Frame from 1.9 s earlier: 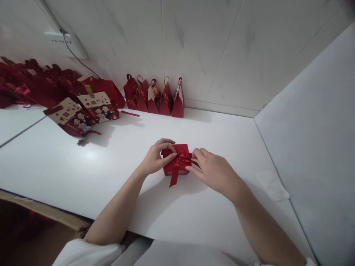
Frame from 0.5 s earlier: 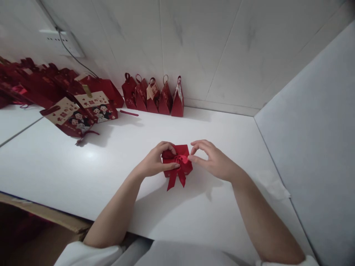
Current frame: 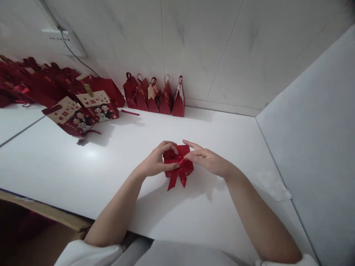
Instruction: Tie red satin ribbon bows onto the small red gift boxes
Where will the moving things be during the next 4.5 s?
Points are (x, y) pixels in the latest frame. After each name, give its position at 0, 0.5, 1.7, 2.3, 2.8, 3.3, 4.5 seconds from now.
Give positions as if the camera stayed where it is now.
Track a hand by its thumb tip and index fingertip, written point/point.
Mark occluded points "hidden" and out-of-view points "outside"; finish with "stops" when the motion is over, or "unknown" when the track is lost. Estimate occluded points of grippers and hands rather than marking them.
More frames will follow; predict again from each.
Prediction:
left hand: (179, 166)/(177, 156) (180, 170)/(179, 161) (172, 153)/(166, 156) (180, 160)/(179, 158) (175, 156)/(179, 158) stops
right hand: (188, 156)/(182, 162) (188, 152)/(193, 157) (182, 163)/(187, 160) (172, 173)/(171, 180) (180, 170)/(174, 169) (173, 172)/(166, 165) (185, 170)/(174, 162)

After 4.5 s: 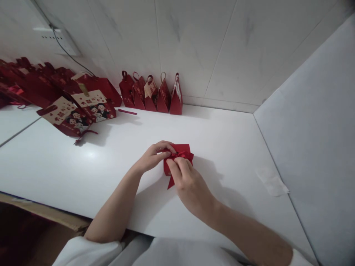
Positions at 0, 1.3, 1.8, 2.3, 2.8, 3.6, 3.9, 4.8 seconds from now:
left hand: (170, 153)/(175, 154) (177, 156)/(176, 156) (177, 157)/(177, 157) (174, 155)/(176, 157) (176, 158)/(176, 158) (176, 158)/(176, 158) (178, 157)/(177, 157) (177, 160)/(178, 160)
right hand: (181, 168)/(170, 160) (185, 165)/(179, 168) (183, 168)/(177, 172) (183, 169)/(174, 172) (175, 170)/(170, 173) (177, 180)/(170, 189) (183, 172)/(179, 177) (185, 151)/(188, 156)

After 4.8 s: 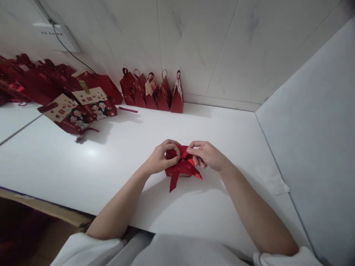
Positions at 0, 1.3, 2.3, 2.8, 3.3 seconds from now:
left hand: (178, 158)/(179, 158) (172, 154)/(162, 159) (167, 153)/(159, 157) (166, 150)/(160, 153) (180, 155)/(175, 139)
right hand: (186, 150)/(190, 154) (186, 150)/(202, 162) (190, 156)/(195, 161) (191, 149)/(195, 155) (191, 150)/(197, 161)

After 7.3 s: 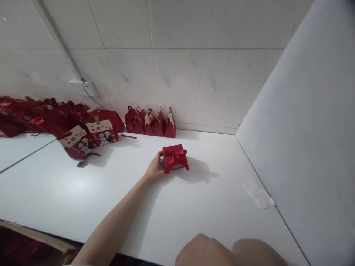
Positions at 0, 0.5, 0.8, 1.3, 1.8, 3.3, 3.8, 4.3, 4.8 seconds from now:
small red gift box with satin ribbon bow: (175, 157) (173, 161) (173, 167) (176, 167) (177, 166) (179, 160) (181, 157) stops
left hand: (172, 170)/(166, 152) (170, 171)/(166, 151) (171, 176)/(167, 152) (171, 176)/(170, 153) (172, 176)/(169, 153) (171, 165)/(172, 158) (170, 162)/(176, 158) (167, 161)/(176, 162) (169, 161)/(177, 163)

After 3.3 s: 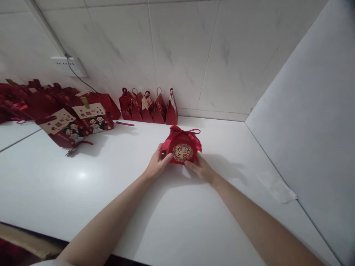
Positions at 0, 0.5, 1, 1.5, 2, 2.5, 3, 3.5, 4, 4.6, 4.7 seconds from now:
left hand: (172, 153)/(173, 145) (171, 150)/(178, 146) (167, 148)/(178, 151) (169, 149)/(178, 151) (177, 155)/(174, 141) (168, 149)/(175, 144) (168, 148)/(173, 149) (168, 148)/(174, 149) (166, 145)/(186, 162) (169, 156)/(177, 146) (173, 159)/(176, 143)
right hand: (185, 161)/(184, 147) (195, 155)/(192, 140) (193, 155)/(194, 142) (194, 154)/(192, 143) (184, 161)/(201, 141) (190, 158)/(192, 140) (188, 159)/(190, 142) (188, 159)/(189, 143) (188, 161)/(197, 140) (195, 161)/(196, 139) (196, 157)/(194, 140)

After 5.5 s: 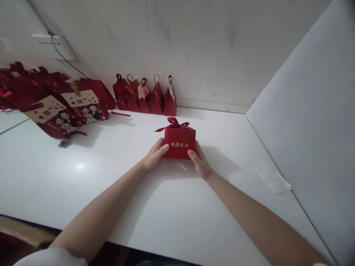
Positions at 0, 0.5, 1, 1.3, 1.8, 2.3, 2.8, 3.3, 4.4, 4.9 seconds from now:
small red gift box with satin ribbon bow: (180, 142) (179, 141) (179, 141) (179, 141) (178, 142) (176, 136) (176, 142) (176, 142) (172, 139) (173, 139)
left hand: (169, 144)/(173, 140) (168, 143)/(173, 141) (168, 143)/(173, 140) (168, 143)/(173, 141) (165, 141)/(173, 139) (162, 138)/(169, 134) (161, 142)/(173, 137) (161, 140)/(175, 142) (154, 134)/(178, 150) (156, 134)/(179, 151)
right hand: (188, 150)/(187, 135) (188, 149)/(188, 134) (188, 148)/(186, 136) (188, 149)/(186, 136) (188, 149)/(188, 134) (183, 151)/(190, 133) (185, 152)/(185, 135) (184, 153)/(188, 136) (181, 156)/(191, 133) (182, 154)/(191, 133)

